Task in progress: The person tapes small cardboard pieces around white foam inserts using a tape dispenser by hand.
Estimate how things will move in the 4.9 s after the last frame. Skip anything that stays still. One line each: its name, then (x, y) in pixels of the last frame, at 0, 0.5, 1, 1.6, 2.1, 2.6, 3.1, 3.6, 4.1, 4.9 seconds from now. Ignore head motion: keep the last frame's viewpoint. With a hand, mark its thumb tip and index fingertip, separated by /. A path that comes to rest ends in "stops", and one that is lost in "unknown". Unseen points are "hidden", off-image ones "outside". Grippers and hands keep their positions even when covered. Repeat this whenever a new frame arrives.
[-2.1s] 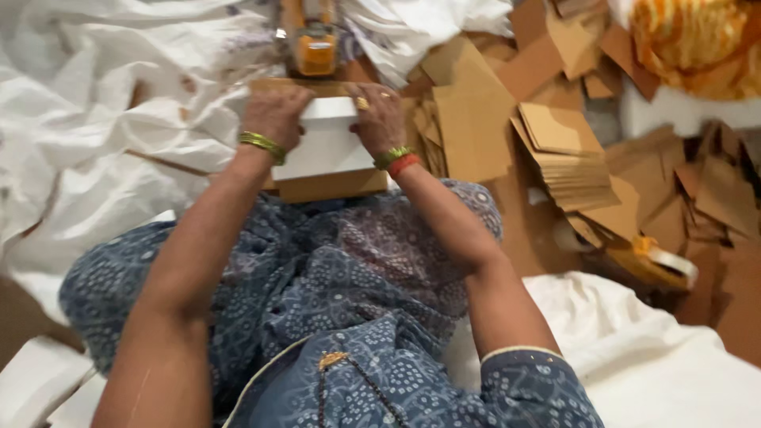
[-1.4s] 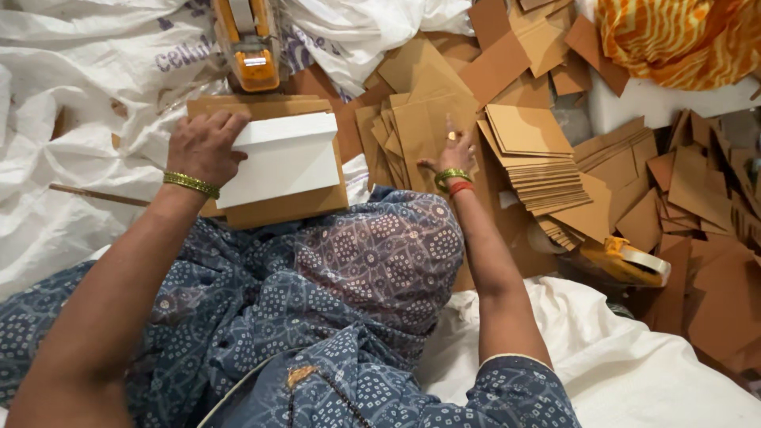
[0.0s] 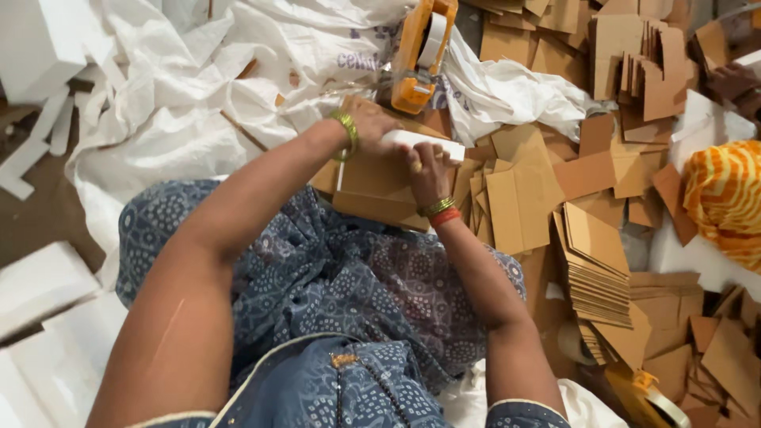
white L-shaped foam insert: (419, 145) (413, 136) (406, 134) (394, 125) (403, 131) (401, 123) (397, 123) (390, 120) (392, 135) (394, 133)
creased brown cardboard piece: (380, 176) (395, 166) (388, 167) (388, 162) (399, 161) (392, 156) (388, 155) (385, 152) (395, 167) (393, 162)
left hand: (401, 151)/(396, 131) (382, 129)/(388, 125) (388, 149)/(391, 124) (393, 141)/(404, 126) (399, 143)/(407, 125) (396, 137)/(405, 119) (390, 131)/(403, 117) (380, 130)/(399, 116) (384, 140)/(402, 128) (387, 133)/(405, 123)
right hand: (410, 154)/(410, 152) (442, 147)/(473, 115) (415, 152)/(437, 131) (409, 145)/(427, 128) (434, 78)/(433, 88) (443, 103)/(438, 110) (417, 159)/(415, 160) (415, 159)/(418, 158) (425, 98)/(417, 109) (418, 105)/(418, 114)

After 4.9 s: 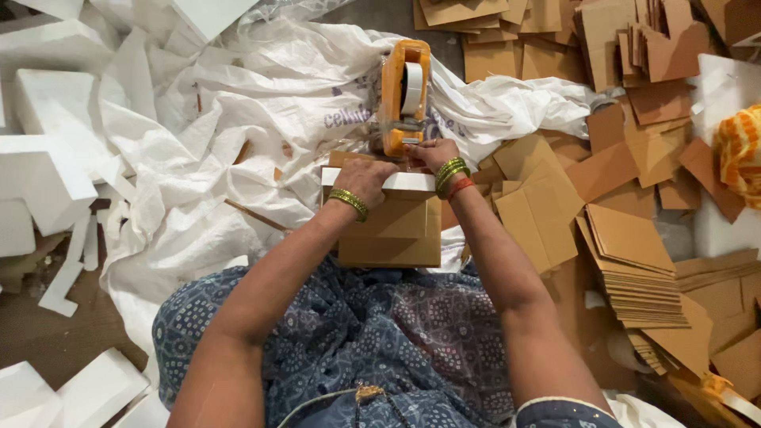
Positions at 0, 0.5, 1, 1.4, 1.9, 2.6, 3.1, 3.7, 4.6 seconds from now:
white L-shaped foam insert: (386, 181) (395, 180) (370, 174) (409, 181) (415, 178) (427, 180) (419, 178) (421, 177) (425, 176)
creased brown cardboard piece: (388, 215) (392, 214) (371, 210) (398, 215) (407, 216) (394, 212) (410, 216) (414, 216) (419, 211)
left hand: (380, 183)/(395, 169) (387, 185)/(388, 173) (338, 185)/(344, 161) (379, 185)/(381, 163) (385, 187)/(382, 161) (383, 180)/(390, 159) (394, 189)/(388, 167) (400, 195)/(394, 170) (400, 193)/(387, 167)
right hand: (407, 144)/(409, 152) (415, 157)/(420, 149) (407, 186)/(414, 168) (445, 214)/(441, 174) (401, 109)/(413, 117) (394, 197)/(393, 195) (421, 187)/(427, 187) (398, 137)/(403, 147) (407, 148)/(408, 147)

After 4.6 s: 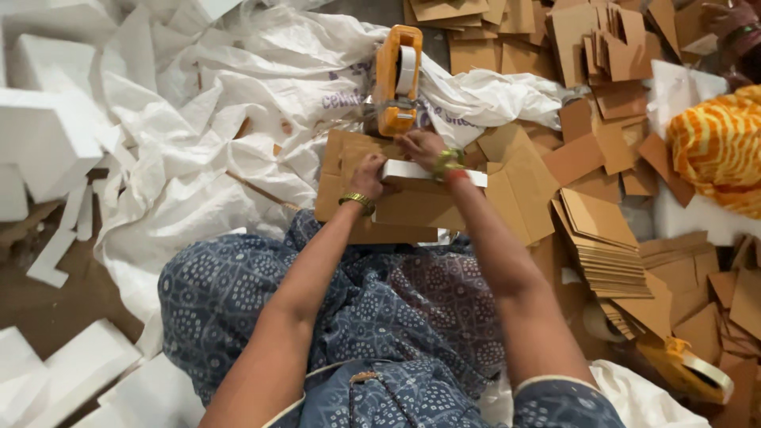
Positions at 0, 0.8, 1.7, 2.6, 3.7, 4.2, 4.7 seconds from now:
white L-shaped foam insert: (422, 172) (384, 148) (383, 161) (383, 158) (384, 165) (386, 169) (384, 174)
creased brown cardboard piece: (416, 206) (388, 181) (377, 197) (372, 194) (380, 199) (383, 202) (379, 206)
left hand: (398, 187)/(386, 163) (378, 160)/(387, 140) (381, 173)/(385, 158) (371, 160)/(385, 153) (378, 167)/(385, 164) stops
right hand: (406, 146)/(406, 145) (424, 204)/(425, 205) (411, 115)/(419, 129) (406, 176)/(409, 176) (397, 136)/(399, 144) (394, 163)/(389, 158) (407, 160)/(412, 169)

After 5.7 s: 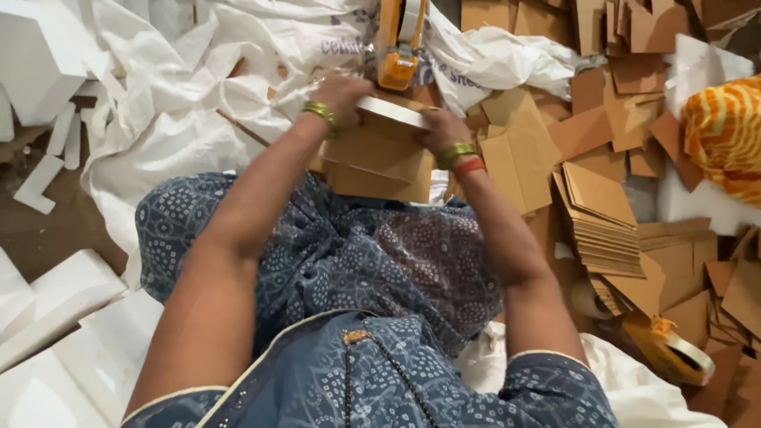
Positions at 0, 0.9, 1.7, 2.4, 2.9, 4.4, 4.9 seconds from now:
white L-shaped foam insert: (386, 112) (417, 122) (436, 114) (426, 119) (424, 118) hidden hidden
creased brown cardboard piece: (375, 150) (412, 159) (405, 147) (418, 153) (412, 153) hidden hidden
left hand: (360, 117)/(366, 98) (395, 133)/(404, 110) (403, 120)/(400, 99) (401, 133)/(395, 117) (404, 133)/(400, 114) (135, 194)/(111, 167) (91, 197)/(81, 188)
right hand: (414, 133)/(421, 120) (424, 81)/(425, 84) (408, 127)/(410, 133) (406, 85)/(411, 93) (411, 102)/(421, 104) (527, 114)/(535, 66) (451, 146)/(445, 129)

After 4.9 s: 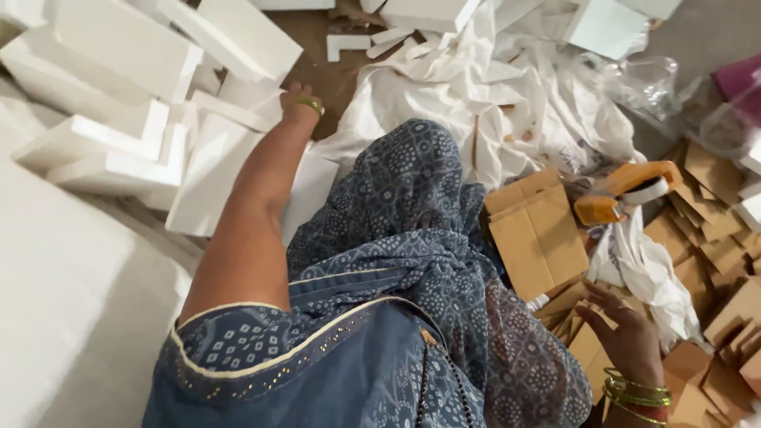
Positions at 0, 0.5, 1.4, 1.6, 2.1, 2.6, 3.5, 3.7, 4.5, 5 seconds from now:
white L-shaped foam insert: (252, 101) (422, 45) (550, 309) (547, 297) (601, 304) (519, 251) (517, 253) (518, 252) (531, 253) (541, 247)
creased brown cardboard piece: (620, 376) (620, 376) (620, 376) (620, 376) (620, 376) (620, 376) (620, 376) (620, 376) (625, 368) (521, 256)
brown cardboard backing piece: (539, 244) (539, 244) (508, 270) (505, 263) (516, 256) (552, 235) (562, 243) (566, 243) (578, 241) (560, 241)
left hand: (317, 112)/(316, 103) (374, 65)/(385, 53) (474, 261)/(531, 243) (480, 258)/(533, 240) (516, 205)/(529, 208) (525, 210)/(537, 209) (517, 242)/(537, 229) (520, 241)/(541, 231) (526, 237)/(547, 228) (521, 244)/(536, 230)
right hand: (581, 312)/(587, 297) (619, 335)/(636, 318) (563, 345)/(596, 348) (547, 340)/(570, 342) (599, 349)/(628, 359) (541, 275)/(570, 260) (527, 267)/(559, 260) (526, 269)/(560, 256) (624, 393)/(639, 394) (527, 258)/(534, 253)

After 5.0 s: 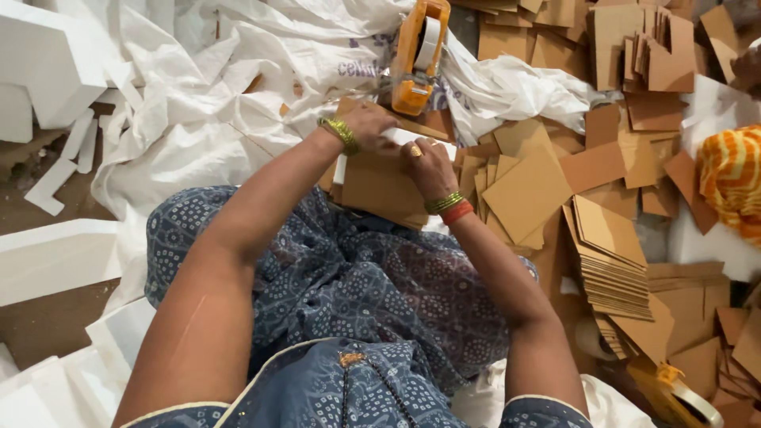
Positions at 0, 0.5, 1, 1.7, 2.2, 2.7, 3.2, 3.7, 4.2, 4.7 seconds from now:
creased brown cardboard piece: (383, 184) (398, 169) (392, 172) (397, 169) (397, 168) (395, 167) (384, 165) (384, 171) (391, 175) (393, 175)
left hand: (394, 150)/(397, 124) (388, 131)/(393, 126) (387, 134)/(397, 124) (388, 129)/(400, 119) (395, 142)/(410, 124) (398, 143)/(409, 124) (390, 138)/(405, 123) (386, 140)/(403, 126) (382, 143)/(399, 130) (388, 146)/(404, 134)
right hand: (406, 163)/(406, 154) (421, 148)/(438, 128) (431, 171)/(445, 164) (434, 159)/(441, 131) (443, 85)/(443, 92) (450, 99)/(445, 107) (416, 168)/(414, 168) (420, 165)/(417, 163) (435, 111)/(432, 117) (423, 115)/(421, 117)

